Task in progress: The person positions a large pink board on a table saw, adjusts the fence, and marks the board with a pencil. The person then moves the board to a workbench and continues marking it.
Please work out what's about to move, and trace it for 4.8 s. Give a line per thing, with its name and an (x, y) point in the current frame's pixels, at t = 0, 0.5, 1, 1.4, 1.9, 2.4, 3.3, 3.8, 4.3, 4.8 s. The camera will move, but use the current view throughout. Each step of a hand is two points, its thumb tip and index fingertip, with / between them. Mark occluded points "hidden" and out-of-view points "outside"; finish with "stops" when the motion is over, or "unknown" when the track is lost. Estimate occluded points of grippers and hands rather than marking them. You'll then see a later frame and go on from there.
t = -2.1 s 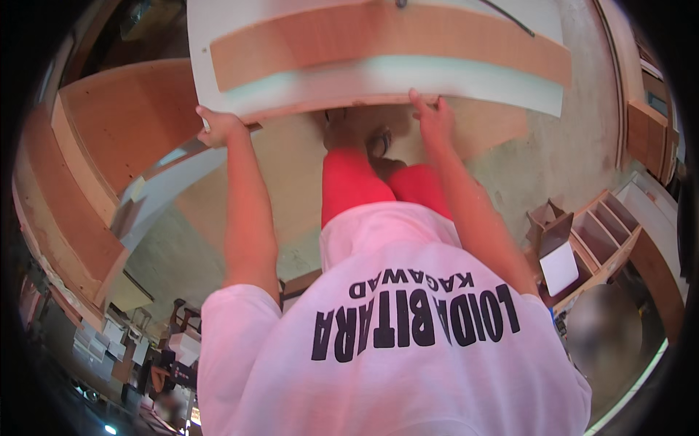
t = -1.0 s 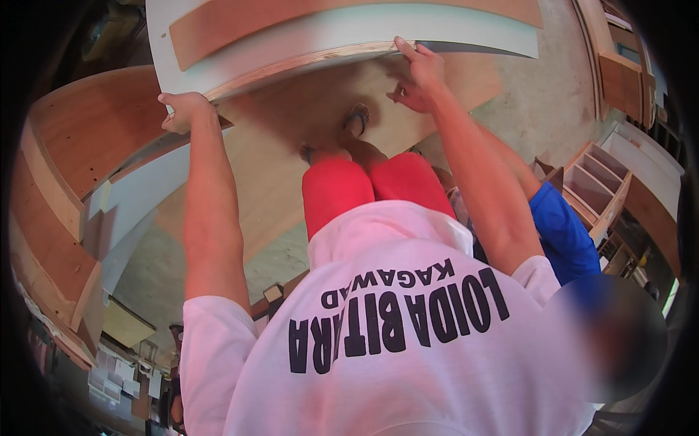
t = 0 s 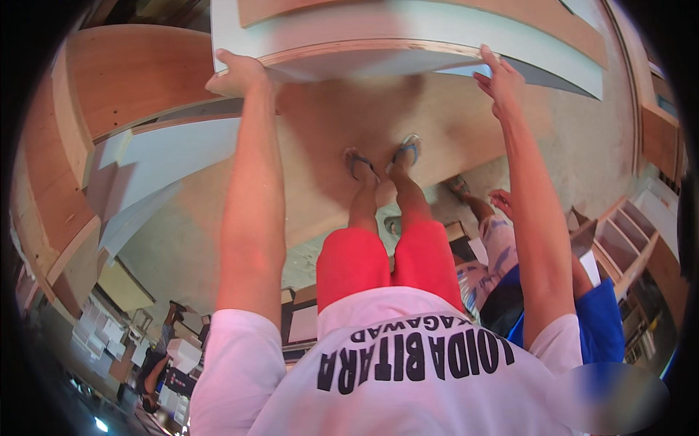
white laminated plywood board (looks pink): (360, 59) (355, 60) (359, 61) (359, 59) (358, 58) (363, 58) (363, 102) (364, 105) (374, 54) (371, 56)
left hand: (219, 53)/(224, 69) (226, 63)/(229, 72) (224, 61)/(225, 72) (225, 62)/(227, 71) (224, 67)/(227, 73) (224, 67)/(226, 73) (220, 73)/(223, 78) (218, 76)/(220, 81) stops
right hand: (484, 47)/(482, 55) (483, 48)/(481, 56) (481, 48)/(479, 59) (480, 49)/(476, 60) (478, 47)/(474, 59) (469, 59)/(472, 59) (462, 145)/(469, 135) (458, 151)/(468, 139) (483, 72)/(491, 72) (480, 63)/(480, 65)

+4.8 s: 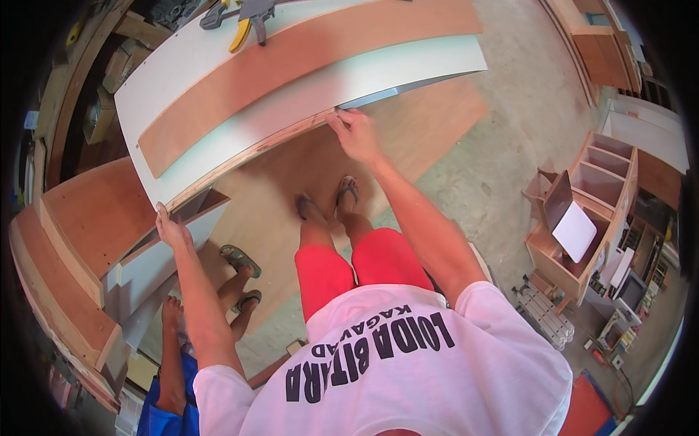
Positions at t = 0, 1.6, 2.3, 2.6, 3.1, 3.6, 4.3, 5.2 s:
white laminated plywood board (looks pink): (249, 155) (238, 164) (239, 164) (240, 165) (250, 165) (250, 156) (249, 160) (244, 156)
left hand: (157, 205)/(161, 204) (162, 203)/(167, 203) (154, 195)/(168, 204) (154, 194)/(168, 204) (153, 197)/(167, 210) (154, 190)/(170, 201) stops
right hand: (326, 121)/(334, 117) (324, 114)/(333, 122) (330, 113)/(337, 124) (331, 113)/(337, 121) (338, 121)/(349, 132) (322, 113)/(327, 117) (324, 114)/(338, 115) (307, 151)/(296, 124)

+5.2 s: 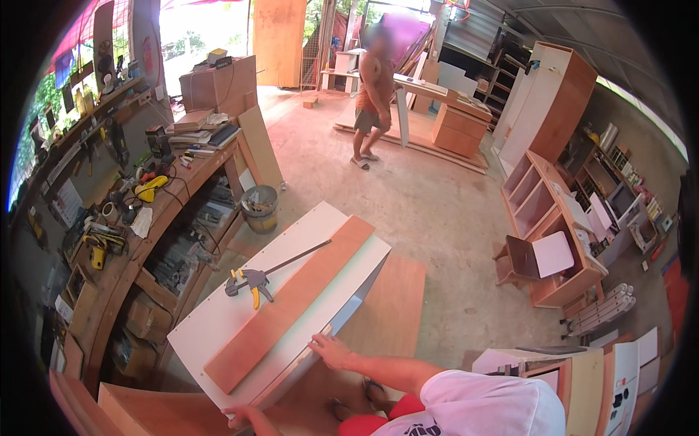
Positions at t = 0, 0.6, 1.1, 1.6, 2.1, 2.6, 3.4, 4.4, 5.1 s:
white laminated plywood board (looks pink): (286, 376) (306, 392) (317, 380) (306, 378) (340, 364) (411, 293) (410, 177) (360, 93) (315, 75)
left hand: (219, 411)/(232, 417) (283, 424)/(263, 425) (314, 389)/(306, 384) (299, 382)/(295, 372) (326, 371)/(320, 366) (398, 297)/(392, 292) (407, 178)/(402, 177) (355, 88)/(351, 85) (299, 114)/(299, 118)
right hand: (326, 357)/(311, 344) (331, 377)/(327, 375) (397, 353)/(399, 351) (477, 413)/(476, 413) (481, 416)/(478, 419) (496, 308)/(499, 314) (468, 237)/(468, 241) (365, 90)/(362, 88) (319, 69)/(320, 68)

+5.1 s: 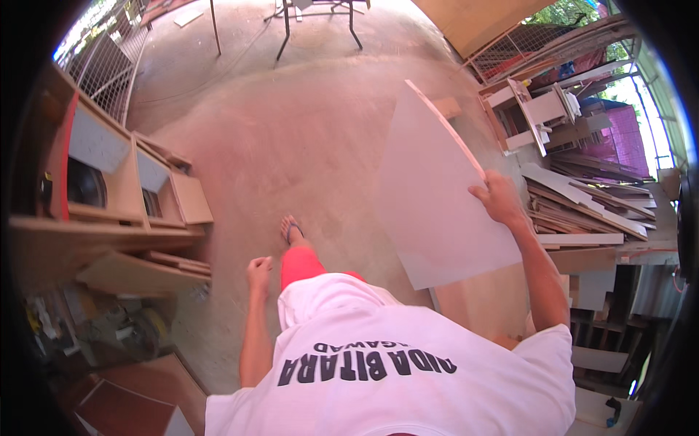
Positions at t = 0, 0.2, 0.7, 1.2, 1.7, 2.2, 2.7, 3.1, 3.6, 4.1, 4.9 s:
white laminated plywood board (looks pink): (442, 196) (441, 68) outside outside outside outside outside outside outside outside outside
left hand: (274, 258)/(272, 258) (327, 157)/(306, 168) (277, 24)/(281, 34) (236, 6)/(232, 19) outside/(237, 9) (238, 5)/(240, 11) (255, 4)/(251, 13) outside/(248, 5) outside outside (310, 106)/(309, 109)
right hand: (478, 193)/(489, 190) (509, 87)/(520, 89) outside outside outside outside outside/(367, 2) outside outside outside outside

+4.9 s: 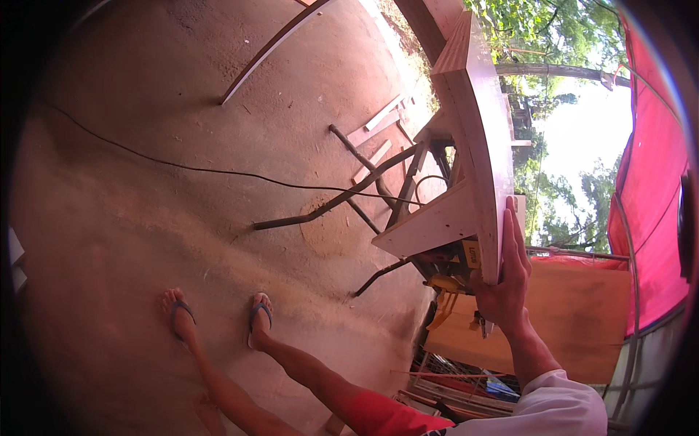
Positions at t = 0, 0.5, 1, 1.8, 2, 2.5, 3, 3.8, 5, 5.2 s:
white laminated plywood board (looks pink): (486, 147) (492, 157) (474, 145) (513, 242) (508, 246) (520, 249) (508, 225) (508, 212) (508, 222) (508, 223)
left hand: (205, 396)/(202, 392) (199, 388)/(199, 385) (183, 387)/(181, 386) (475, 318)/(500, 284) (471, 313)/(491, 284) (466, 315)/(487, 279) stops
right hand: (482, 261)/(507, 207) (488, 270)/(509, 211) (472, 262)/(497, 208) (471, 344)/(491, 329) (484, 330)/(478, 325) (485, 321)/(473, 318) (465, 327)/(460, 327) (487, 325)/(477, 323) (474, 320)/(463, 320) (474, 321)/(464, 319)

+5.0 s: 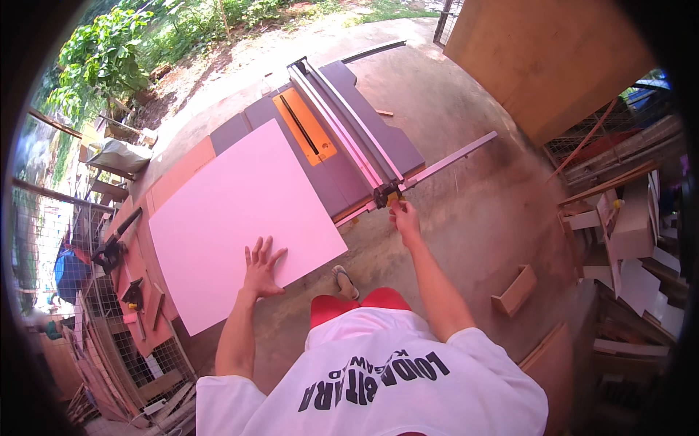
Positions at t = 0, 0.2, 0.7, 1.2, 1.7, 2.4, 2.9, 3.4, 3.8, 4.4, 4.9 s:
left hand: (281, 292)/(285, 250) (280, 295)/(283, 252) (282, 291)/(285, 252) (282, 291)/(283, 254) (339, 235)/(330, 218) (258, 282)/(251, 294) (262, 282)/(245, 297) (262, 283)/(246, 298) (257, 286)/(244, 302) (256, 291)/(253, 303) (260, 288)/(266, 286)
right hand: (394, 200)/(394, 204) (394, 201)/(393, 204) (402, 173)/(400, 178) (377, 163)/(387, 165) (379, 161)/(390, 162) (404, 218)/(402, 214) (391, 212)/(391, 212) (394, 214)/(398, 216) (416, 191)/(413, 189) (406, 156)/(401, 156) (417, 198)/(411, 196)

